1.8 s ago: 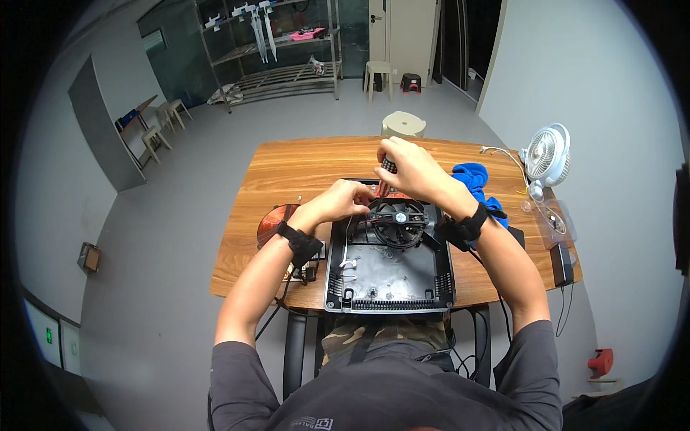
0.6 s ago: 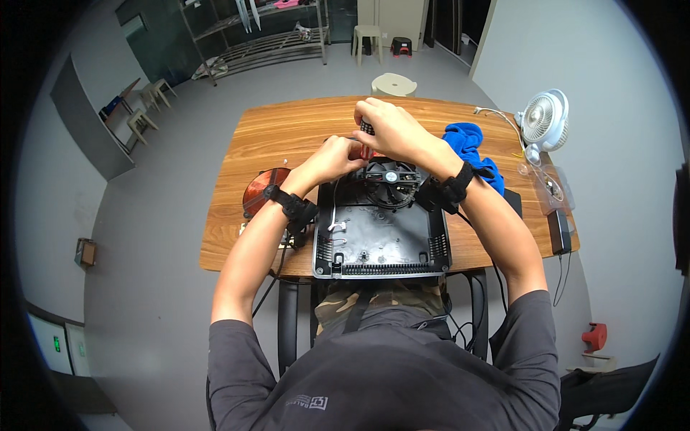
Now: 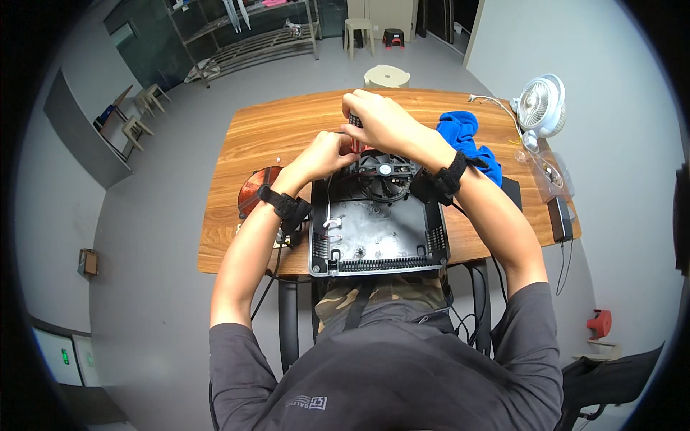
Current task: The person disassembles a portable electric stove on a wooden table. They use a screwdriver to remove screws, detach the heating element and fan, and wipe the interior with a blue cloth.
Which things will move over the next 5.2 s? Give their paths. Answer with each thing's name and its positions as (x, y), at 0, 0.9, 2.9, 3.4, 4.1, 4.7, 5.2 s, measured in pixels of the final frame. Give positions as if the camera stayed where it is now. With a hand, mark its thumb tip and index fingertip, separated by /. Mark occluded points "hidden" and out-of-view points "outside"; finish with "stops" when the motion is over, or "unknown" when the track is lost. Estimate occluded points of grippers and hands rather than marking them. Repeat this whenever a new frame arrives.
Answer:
red-handled screwdriver: (357, 140) (355, 142) (345, 137) (338, 142) (346, 137) stops
right hand: (345, 128)/(352, 114) (339, 128)/(352, 109) (336, 123)/(348, 117) (336, 131)/(339, 119) (337, 126)/(351, 116) stops

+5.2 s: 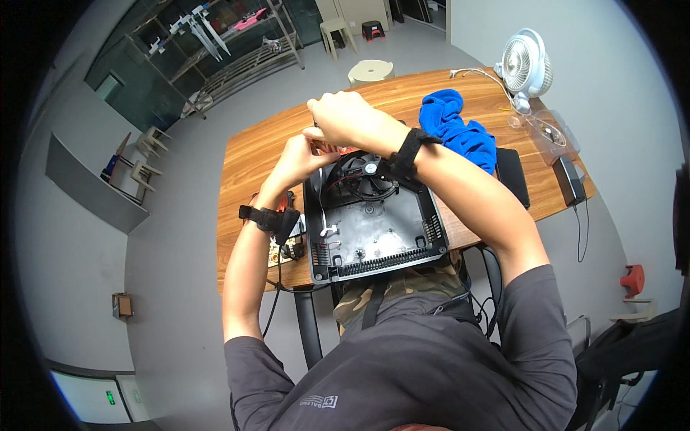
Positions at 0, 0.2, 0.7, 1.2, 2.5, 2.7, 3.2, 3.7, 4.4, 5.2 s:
red-handled screwdriver: (320, 144) (320, 140) (319, 136) (318, 134) (319, 130) (322, 130) (329, 127) (364, 130) (397, 128) (452, 179)
left hand: (338, 155)/(333, 147) (337, 155)/(331, 148) (340, 155)/(334, 145) (341, 154)/(334, 147) (340, 152)/(331, 146) (340, 155)/(333, 148) (334, 169)/(333, 159) (339, 173)/(341, 172) (287, 178)/(287, 175) (322, 174)/(322, 165)
right hand: (316, 135)/(323, 120) (319, 137)/(319, 121) (315, 138)/(322, 112) (316, 135)/(326, 111) (316, 134)/(321, 109) (318, 132)/(325, 107) (319, 119)/(325, 96) (352, 109)/(361, 90) (387, 101)/(398, 87) (436, 156)/(446, 142)

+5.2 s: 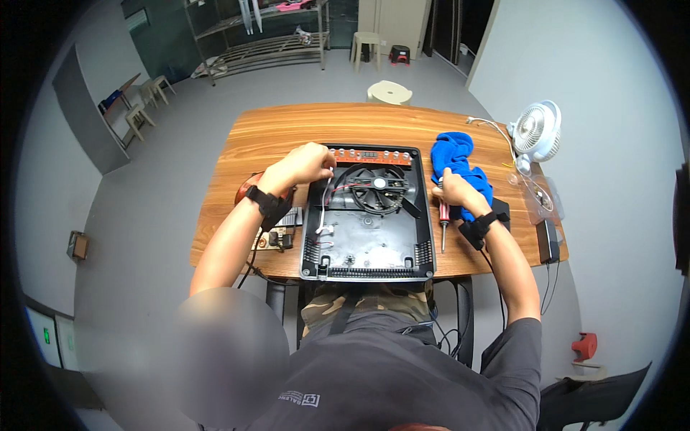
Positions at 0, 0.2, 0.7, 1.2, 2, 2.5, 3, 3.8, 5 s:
black cooling fan: (378, 185) (378, 185) (378, 185) (378, 185) (376, 174) (371, 151) (368, 116) (271, 145) hidden
left hand: (327, 175)/(328, 166) (341, 186)/(344, 174) (354, 192)/(355, 178) (354, 192)/(355, 178) (353, 181)/(353, 166) (345, 157)/(344, 142) (338, 121)/(340, 107) (255, 150)/(258, 142) (316, 157)/(321, 146)
right hand: (433, 189)/(445, 179) (430, 192)/(441, 182) (425, 180)/(437, 168) (407, 184)/(408, 175) (408, 177)/(408, 164) (408, 156)/(410, 144) (407, 120)/(409, 108) (298, 149)/(304, 139) (385, 132)/(396, 130)

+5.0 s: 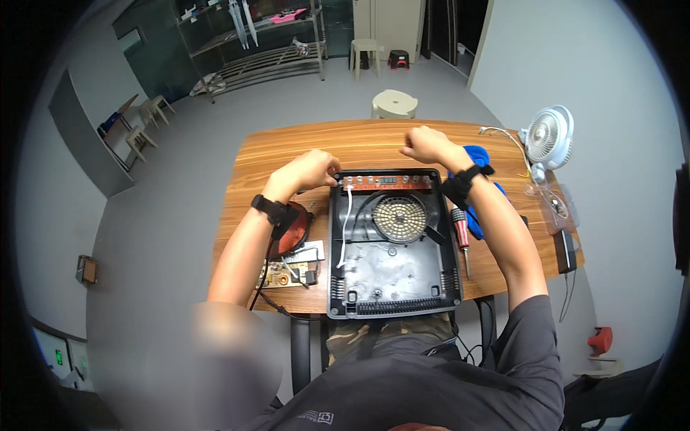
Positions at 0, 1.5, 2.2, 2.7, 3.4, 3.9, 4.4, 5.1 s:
red-handled screwdriver: (461, 235) (457, 156) (449, 158) stops
left hand: (334, 183)/(338, 171) (391, 191)/(395, 176) stops
right hand: (404, 152)/(415, 150) (450, 141)/(457, 126) (442, 142)/(450, 129) (429, 138)/(449, 136) (438, 145)/(440, 141) (432, 142)/(432, 133) (437, 141)/(438, 134) (433, 141)/(438, 136)

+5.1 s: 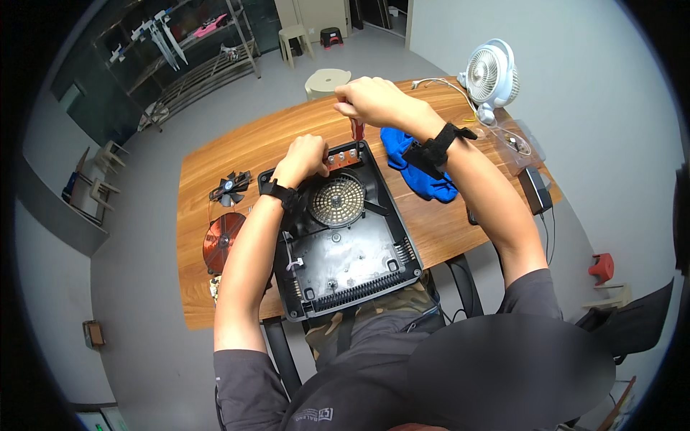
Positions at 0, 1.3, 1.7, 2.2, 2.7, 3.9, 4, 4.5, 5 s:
right hand: (346, 112)/(351, 105) (346, 112)/(347, 100) (352, 110)/(350, 98) (336, 117)/(336, 107) (349, 112)/(353, 97) (351, 115)/(349, 99) (350, 115)/(348, 99) (351, 112)/(351, 94) (347, 117)/(348, 99)

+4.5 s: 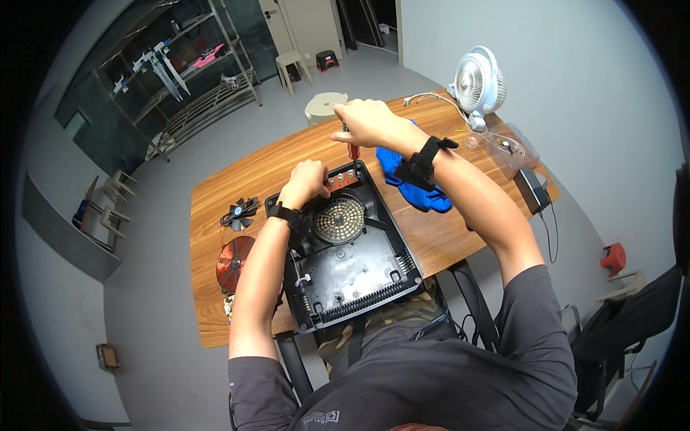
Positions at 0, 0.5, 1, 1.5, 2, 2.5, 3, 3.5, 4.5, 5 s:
red-handled screwdriver: (353, 148) (351, 147) (351, 148) (346, 144) (343, 143) (335, 138) (341, 137) (350, 139) stops
right hand: (345, 135)/(344, 118) (341, 140)/(342, 124) (342, 137)/(337, 119) (340, 131)/(337, 112) (342, 126)/(340, 113) (336, 120)/(339, 104) (339, 120)/(343, 104) (349, 122)/(352, 107) (352, 125)/(354, 109) (347, 124)/(350, 110)

